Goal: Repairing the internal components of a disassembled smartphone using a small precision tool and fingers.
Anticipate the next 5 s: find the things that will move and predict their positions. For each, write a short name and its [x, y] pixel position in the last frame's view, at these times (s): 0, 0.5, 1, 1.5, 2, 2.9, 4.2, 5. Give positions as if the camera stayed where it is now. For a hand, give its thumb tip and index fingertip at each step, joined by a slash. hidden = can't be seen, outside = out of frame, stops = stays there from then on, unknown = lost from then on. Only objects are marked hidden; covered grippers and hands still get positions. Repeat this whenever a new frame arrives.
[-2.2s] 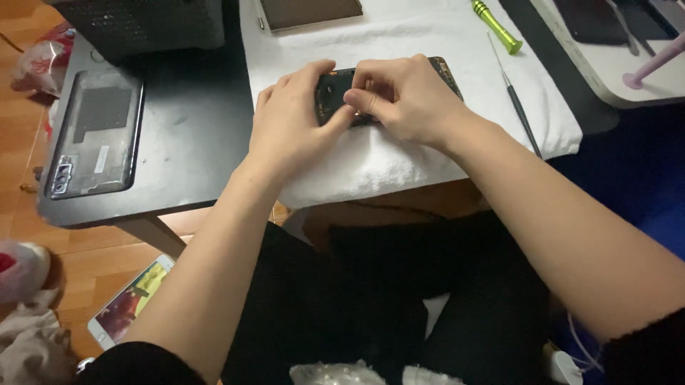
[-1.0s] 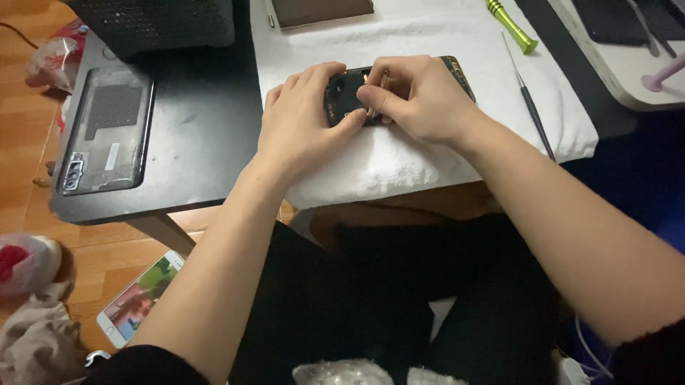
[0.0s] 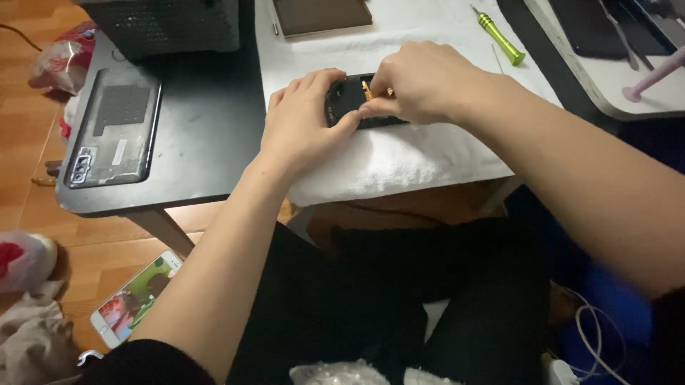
left hand: [356, 111]/[345, 79] [362, 115]/[344, 79] [356, 114]/[343, 74] [357, 118]/[343, 76] [356, 117]/[342, 76] [357, 117]/[343, 79] [350, 121]/[334, 66] [356, 122]/[335, 69]
right hand: [362, 112]/[395, 114] [372, 95]/[383, 107] [382, 108]/[375, 109] [379, 107]/[376, 109] [365, 108]/[394, 110] [369, 109]/[394, 106] [364, 100]/[372, 96] [368, 115]/[382, 103]

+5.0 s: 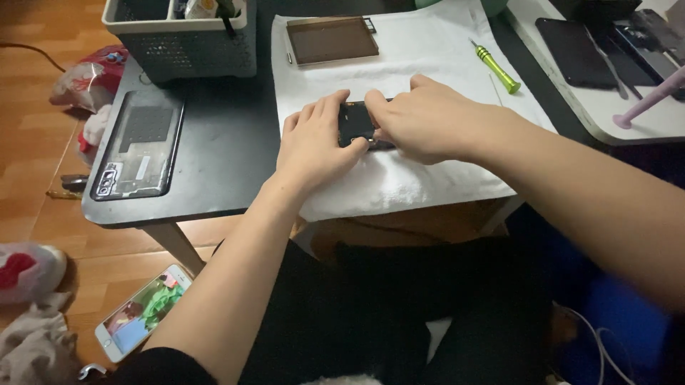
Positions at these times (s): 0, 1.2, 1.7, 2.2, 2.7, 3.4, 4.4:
small silver precision screwdriver: hidden hidden hidden hidden [294, 75] [153, 42] hidden
left hand: [364, 143]/[345, 95] [368, 142]/[347, 95] [367, 151]/[357, 109] [356, 137]/[352, 90] [338, 99]/[330, 101] [175, 93]/[180, 70] [227, 99]/[237, 78]
right hand: [375, 137]/[388, 126] [372, 136]/[386, 129] [375, 141]/[379, 142] [356, 85]/[374, 107] [265, 68]/[292, 90] [123, 37]/[131, 52] [275, 33]/[288, 57]

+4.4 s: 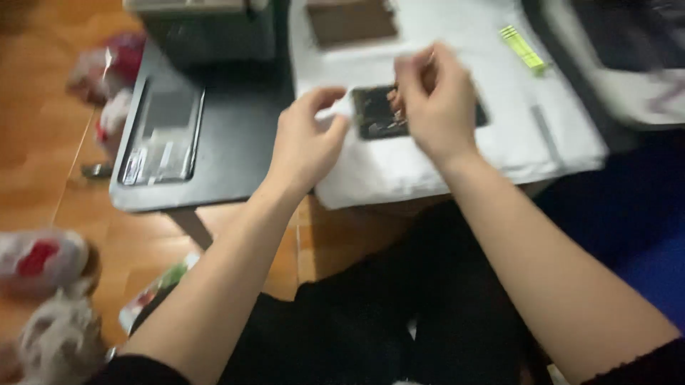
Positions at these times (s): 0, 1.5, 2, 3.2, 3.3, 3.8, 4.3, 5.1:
left hand: [338, 118]/[347, 94] [341, 44]/[344, 44] [334, 61]/[337, 52] [348, 49]/[337, 50] [351, 51]/[339, 41] [353, 49]/[338, 44] [353, 53]/[347, 46] [351, 52]/[357, 38]
right hand: [400, 55]/[409, 79] [471, 105]/[471, 123] [464, 107]/[461, 122] stops

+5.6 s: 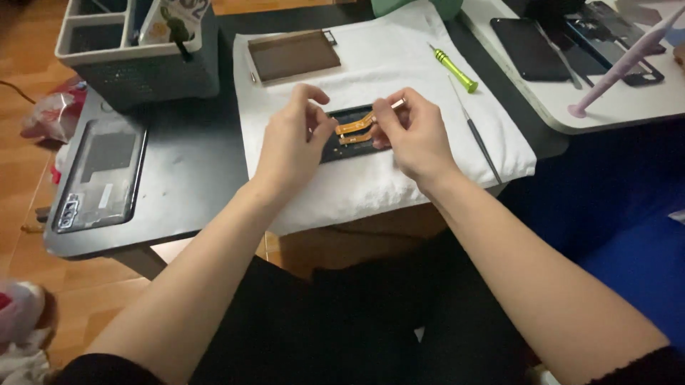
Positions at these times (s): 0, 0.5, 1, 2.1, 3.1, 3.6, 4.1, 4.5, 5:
small silver precision screwdriver: [392, 107] [354, 104] [352, 106] [344, 101] [342, 101] [354, 80] [333, 85] [329, 85] [327, 89]
left hand: [329, 123]/[324, 107] [333, 132]/[323, 99] [331, 136]/[336, 112] [330, 131]/[333, 107] [319, 132]/[331, 105] [317, 111]/[305, 98] [299, 128]/[296, 113] [299, 130]/[291, 105] [299, 131]/[291, 108]
right hand: [374, 98]/[378, 114] [334, 100]/[340, 115] [332, 104]/[340, 122] [328, 107]/[340, 124] [330, 110]/[338, 125] [333, 81]/[348, 95] [315, 92]/[325, 98] [314, 93]/[317, 100] [311, 100]/[324, 105]

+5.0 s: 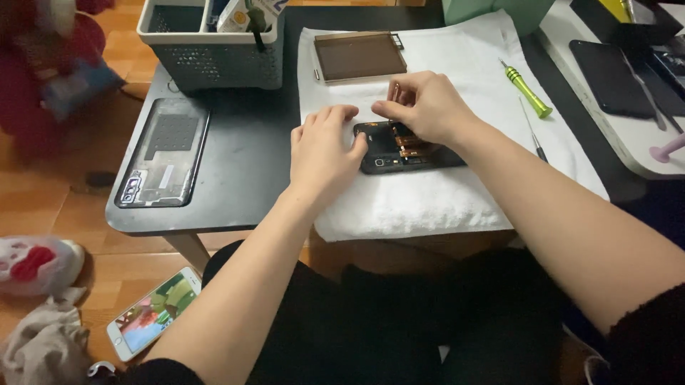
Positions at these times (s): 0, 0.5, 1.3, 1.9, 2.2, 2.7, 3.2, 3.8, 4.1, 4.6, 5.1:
small silver precision screwdriver: [395, 97] [393, 111] [381, 113] [386, 110] [385, 112] [386, 113] [387, 113] [387, 114] stops
right hand: [377, 107]/[389, 113] [393, 109]/[402, 100] [370, 116]/[395, 115] [391, 107]/[387, 120] [369, 111]/[400, 111] [403, 103]/[395, 108] [417, 105]/[394, 108] [411, 111]/[396, 110] [377, 117]/[401, 113] [410, 113]/[401, 108] [384, 113]/[398, 106]

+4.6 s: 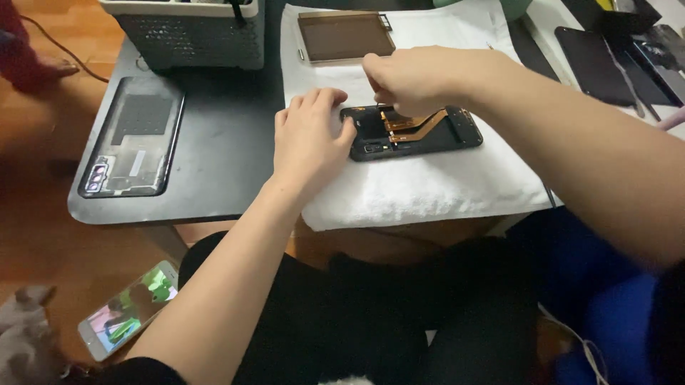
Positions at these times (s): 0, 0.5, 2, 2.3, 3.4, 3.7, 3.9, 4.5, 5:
small silver precision screwdriver: [378, 98] [379, 101] [473, 110] [467, 108] [467, 113] stops
left hand: [347, 117]/[344, 100] [348, 118]/[343, 98] [306, 49]/[309, 31] [301, 42]/[302, 35] [305, 53]/[304, 40] [303, 52]/[304, 40] [313, 63]/[301, 40] [309, 59]/[297, 44] [303, 60]/[293, 49]
right hand: [399, 96]/[390, 91] [372, 96]/[386, 89] [456, 104]/[457, 105] [449, 109]/[448, 115] stops

